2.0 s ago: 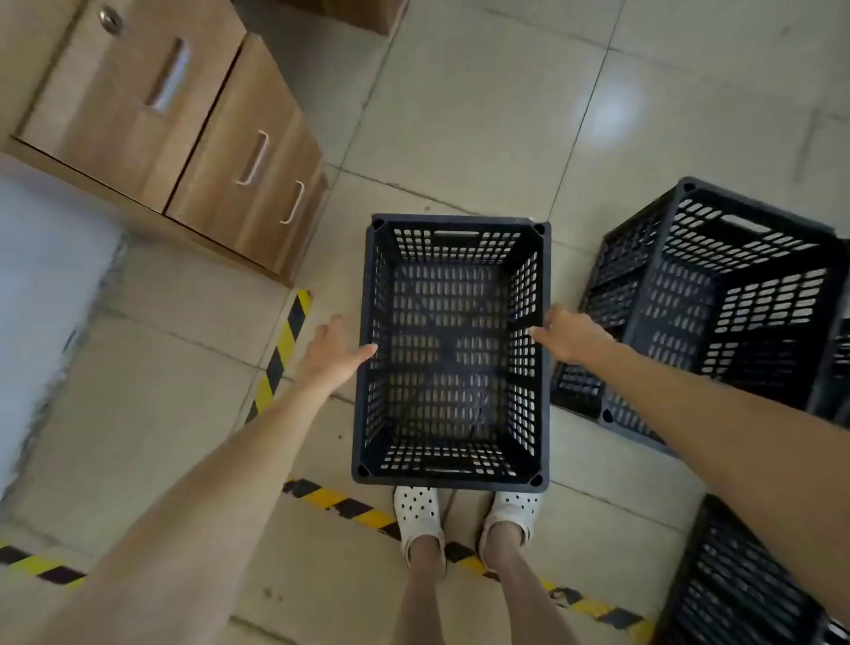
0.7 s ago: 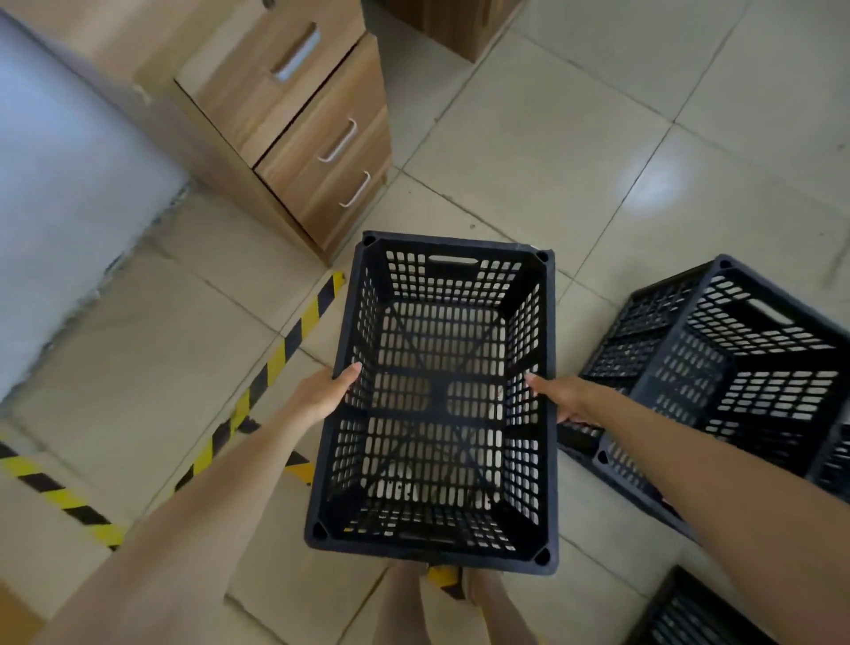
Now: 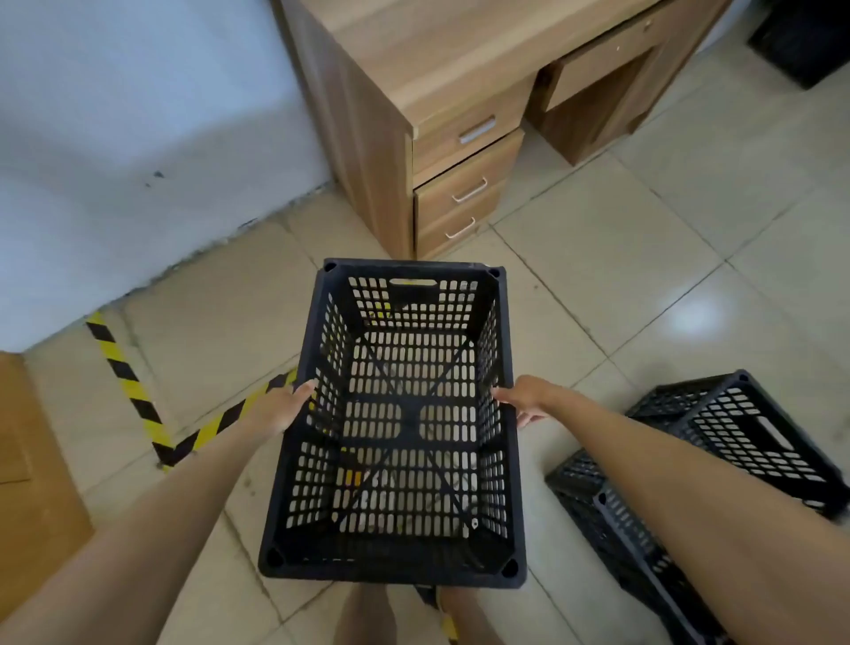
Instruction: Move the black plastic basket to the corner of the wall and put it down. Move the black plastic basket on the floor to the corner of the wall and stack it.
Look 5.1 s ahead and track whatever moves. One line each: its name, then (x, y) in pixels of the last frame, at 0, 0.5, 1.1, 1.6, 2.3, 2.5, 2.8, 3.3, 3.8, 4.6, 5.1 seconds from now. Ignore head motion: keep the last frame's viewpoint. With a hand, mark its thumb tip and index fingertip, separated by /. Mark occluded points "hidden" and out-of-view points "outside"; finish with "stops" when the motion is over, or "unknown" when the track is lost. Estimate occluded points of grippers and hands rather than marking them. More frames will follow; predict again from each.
black plastic basket: (406, 419) (352, 425) (271, 396) (269, 330) (277, 323) (279, 325) (282, 322) (279, 319) (286, 310) stops
left hand: (310, 380)/(300, 411) (181, 402)/(197, 435) (63, 377)/(65, 420) (72, 284)/(79, 324) (107, 305)/(114, 306) (123, 307)/(128, 307) (143, 309)/(146, 311) (152, 294)/(146, 299) (85, 203)/(90, 190) outside outside
right hand: (487, 387)/(509, 395) (354, 369)/(382, 390) (222, 299)/(257, 310) (224, 210)/(245, 219) (247, 212)/(257, 217) (255, 217)/(264, 219) (263, 229)/(274, 231) (254, 225)/(265, 224) (158, 152)/(164, 156) outside outside

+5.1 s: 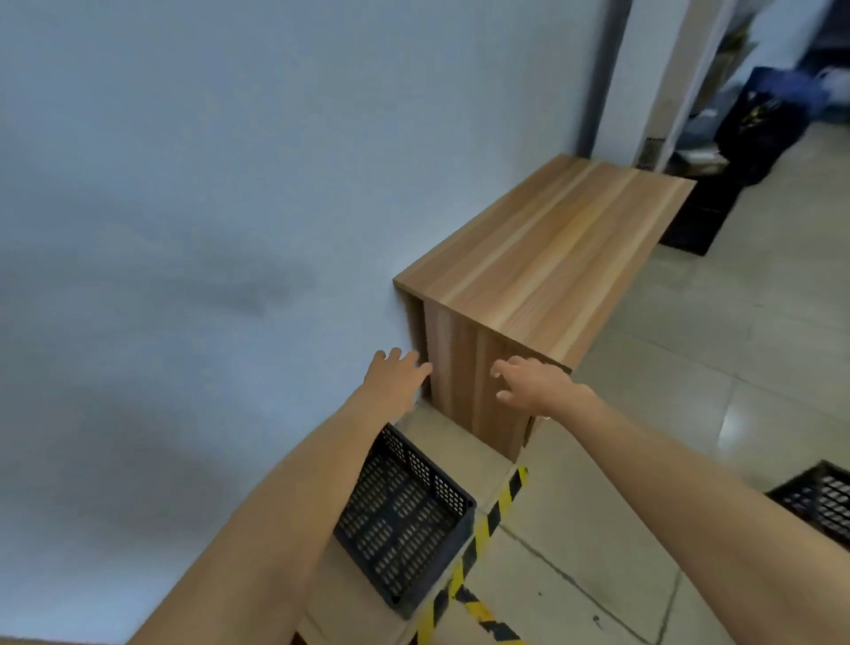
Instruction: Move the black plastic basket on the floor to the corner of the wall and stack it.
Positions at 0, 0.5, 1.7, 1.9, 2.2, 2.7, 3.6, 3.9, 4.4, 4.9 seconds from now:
black plastic basket: (815, 500) (815, 500) (815, 500) (815, 500) (815, 500) (815, 500) (815, 500) (815, 500) outside outside
left hand: (408, 391)/(424, 364) (789, 493)/(823, 457) outside outside outside outside outside outside outside/(821, 515) outside/(810, 535)
right hand: (498, 391)/(494, 370) outside outside outside outside outside outside outside outside outside

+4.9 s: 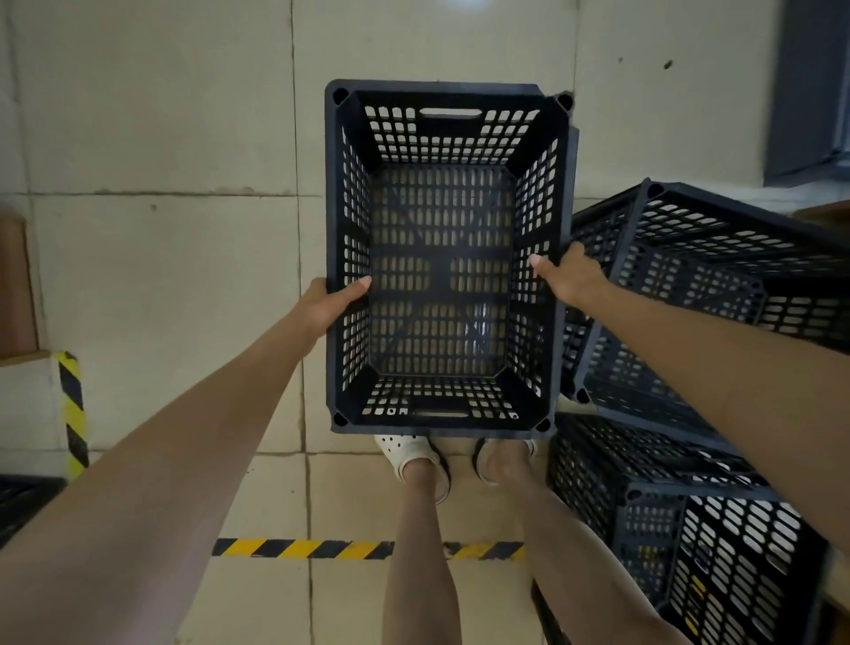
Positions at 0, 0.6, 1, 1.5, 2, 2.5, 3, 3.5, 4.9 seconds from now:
black plastic basket: (442, 269) (429, 301) (394, 291) (269, 257) (160, 375) outside outside outside outside
left hand: (366, 280)/(338, 282) (311, 274)/(301, 314) (71, 291)/(98, 352) unknown
right hand: (533, 254)/(578, 246) (541, 244)/(576, 260) (534, 165)/(568, 225) unknown

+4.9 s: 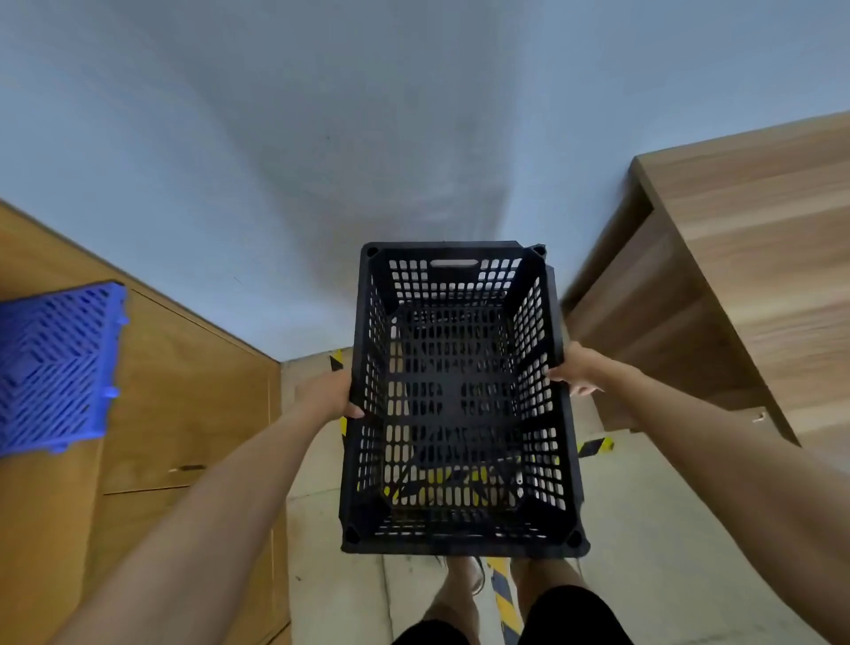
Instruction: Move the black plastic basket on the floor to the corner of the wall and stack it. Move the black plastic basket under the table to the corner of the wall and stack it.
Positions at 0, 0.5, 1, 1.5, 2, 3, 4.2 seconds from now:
black plastic basket: (454, 398) (459, 357) (462, 351) (458, 358) (465, 352) (463, 351) (511, 411)
left hand: (362, 412)/(347, 394) (388, 375)/(372, 365) (394, 374)/(380, 363) (388, 373)/(373, 361) (399, 376)/(387, 364) (400, 365)/(386, 360) (632, 238)/(656, 223)
right hand: (546, 374)/(564, 372) (537, 336)/(543, 323) (533, 332)/(537, 319) (529, 340)/(536, 327) (540, 326)/(547, 310) (546, 339)/(545, 321) outside

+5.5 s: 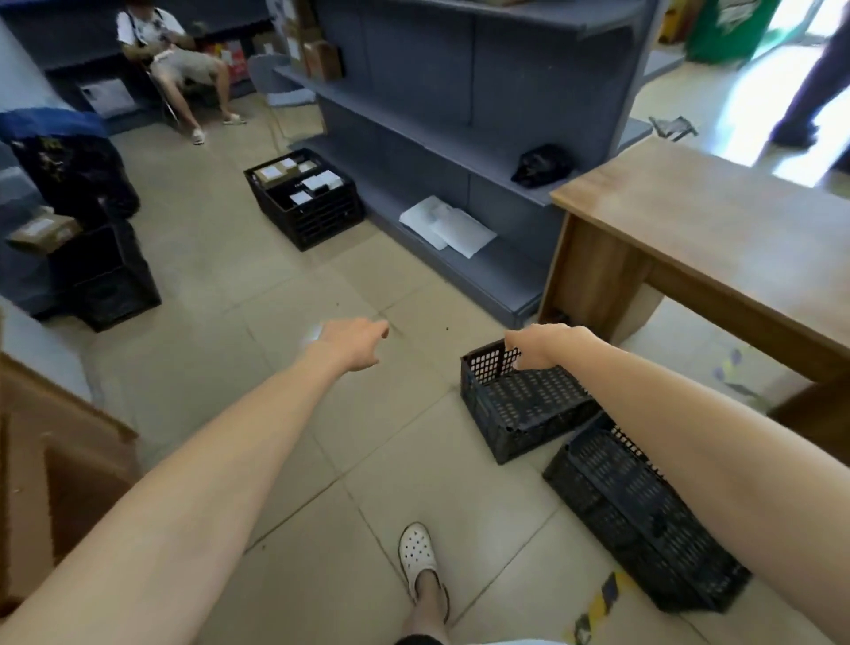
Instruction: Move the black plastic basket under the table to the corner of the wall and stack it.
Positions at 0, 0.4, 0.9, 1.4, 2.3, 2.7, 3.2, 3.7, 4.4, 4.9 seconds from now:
black plastic basket: (529, 395) (529, 395) (529, 395) (529, 395) (529, 395) (529, 395) (529, 395) (528, 390) (526, 376) (519, 347)
left hand: (373, 350)/(381, 331) (386, 269)/(386, 264) (365, 257)/(365, 256) (426, 204)/(425, 203) (545, 187)/(550, 195) (549, 230)/(546, 236) (547, 296)/(541, 297) (526, 340)/(523, 333) (527, 316)/(517, 312) (532, 273)/(528, 275)
right hand: (517, 360)/(511, 345) (494, 277)/(495, 273) (461, 269)/(460, 266) (492, 211)/(494, 210) (595, 231)/(600, 236) (567, 283)/(569, 291) (575, 367)/(575, 376) (563, 395)/(577, 412) (566, 380)/(570, 395) (563, 346)/(554, 351)

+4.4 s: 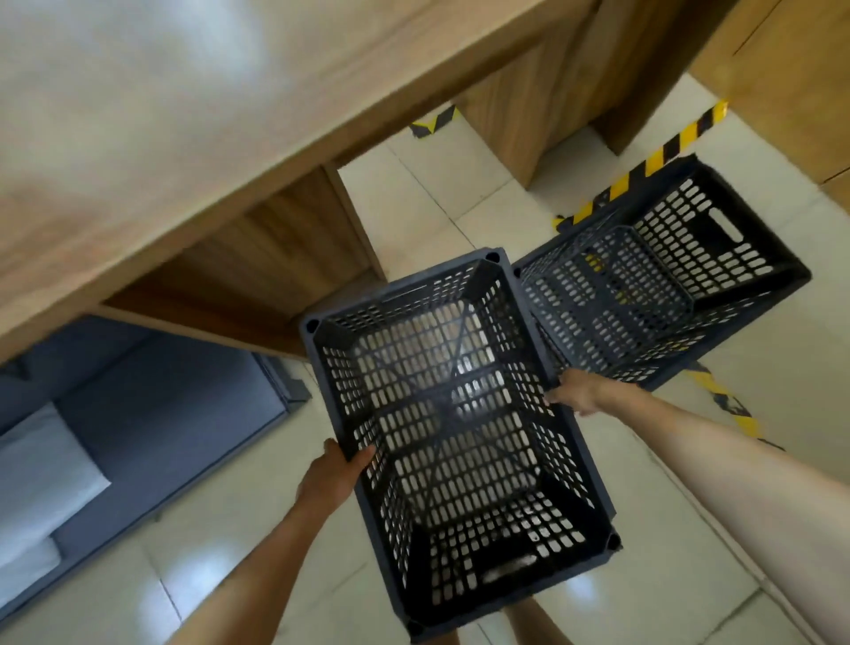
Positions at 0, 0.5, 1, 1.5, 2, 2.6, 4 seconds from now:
black plastic basket: (449, 426) (478, 499) (567, 573) (780, 634) outside outside hidden
left hand: (374, 443)/(338, 446) (339, 506)/(316, 489) (516, 500)/(384, 447) unknown
right hand: (546, 397)/(560, 391) (680, 496)/(697, 531) outside unknown

